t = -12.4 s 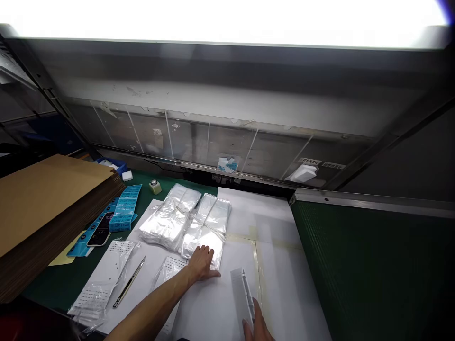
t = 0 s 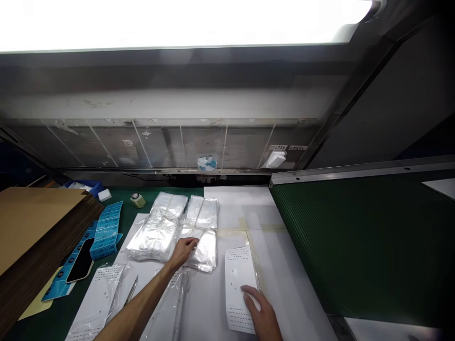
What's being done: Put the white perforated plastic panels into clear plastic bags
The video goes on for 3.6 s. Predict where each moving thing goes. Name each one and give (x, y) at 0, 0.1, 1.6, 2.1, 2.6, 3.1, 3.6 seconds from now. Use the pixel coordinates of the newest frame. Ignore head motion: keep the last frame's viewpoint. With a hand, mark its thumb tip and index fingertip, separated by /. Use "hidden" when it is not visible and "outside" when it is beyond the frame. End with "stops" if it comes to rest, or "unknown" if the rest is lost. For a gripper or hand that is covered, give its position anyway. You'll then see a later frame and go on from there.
white perforated plastic panel: (240, 289) (233, 277) (222, 315) (209, 335) outside (214, 331) outside
clear plastic bag: (199, 236) (200, 235) (221, 260) (214, 279) (214, 293) (218, 294) (208, 322)
left hand: (199, 239)/(200, 244) (199, 242)/(200, 247) (200, 271)/(203, 258) (192, 302)/(198, 284) (195, 322)/(208, 316) (194, 318)/(202, 305) outside
right hand: (247, 290)/(243, 283) (234, 282)/(230, 282) unknown

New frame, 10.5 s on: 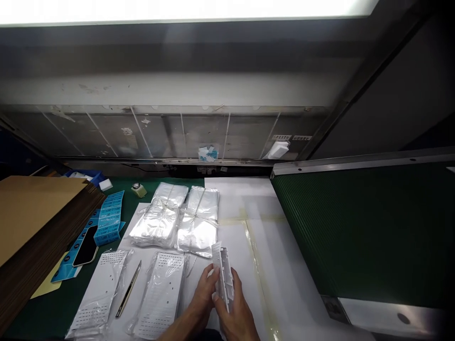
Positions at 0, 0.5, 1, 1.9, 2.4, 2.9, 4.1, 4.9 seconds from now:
white perforated plastic panel: (223, 277) (227, 274) (229, 287) (239, 289) (226, 270) (211, 255) (220, 306) (219, 323)
clear plastic bag: (198, 221) (198, 221) (198, 221) (200, 220) (201, 221) (200, 227) (226, 256) (223, 269)
left hand: (218, 265)/(220, 263) (226, 269)/(214, 253) (226, 271)/(220, 257) (207, 240)/(206, 241) (205, 231)/(206, 236) (206, 242)/(207, 249) (203, 262)/(206, 254) (195, 292)/(203, 284)
right hand: (220, 293)/(231, 269) (239, 303)/(234, 276) (236, 307)/(234, 286) (247, 286)/(256, 266) (229, 265)/(225, 265) (215, 251)/(210, 258) (241, 297)/(240, 283) (238, 306)/(238, 313)

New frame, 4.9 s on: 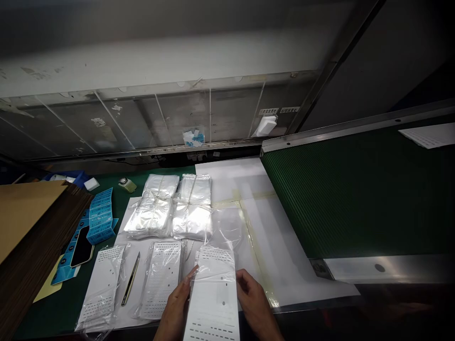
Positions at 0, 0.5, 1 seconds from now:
white perforated plastic panel: (214, 298) (202, 284) (190, 267)
clear plastic bag: (218, 250) (205, 267) (184, 294)

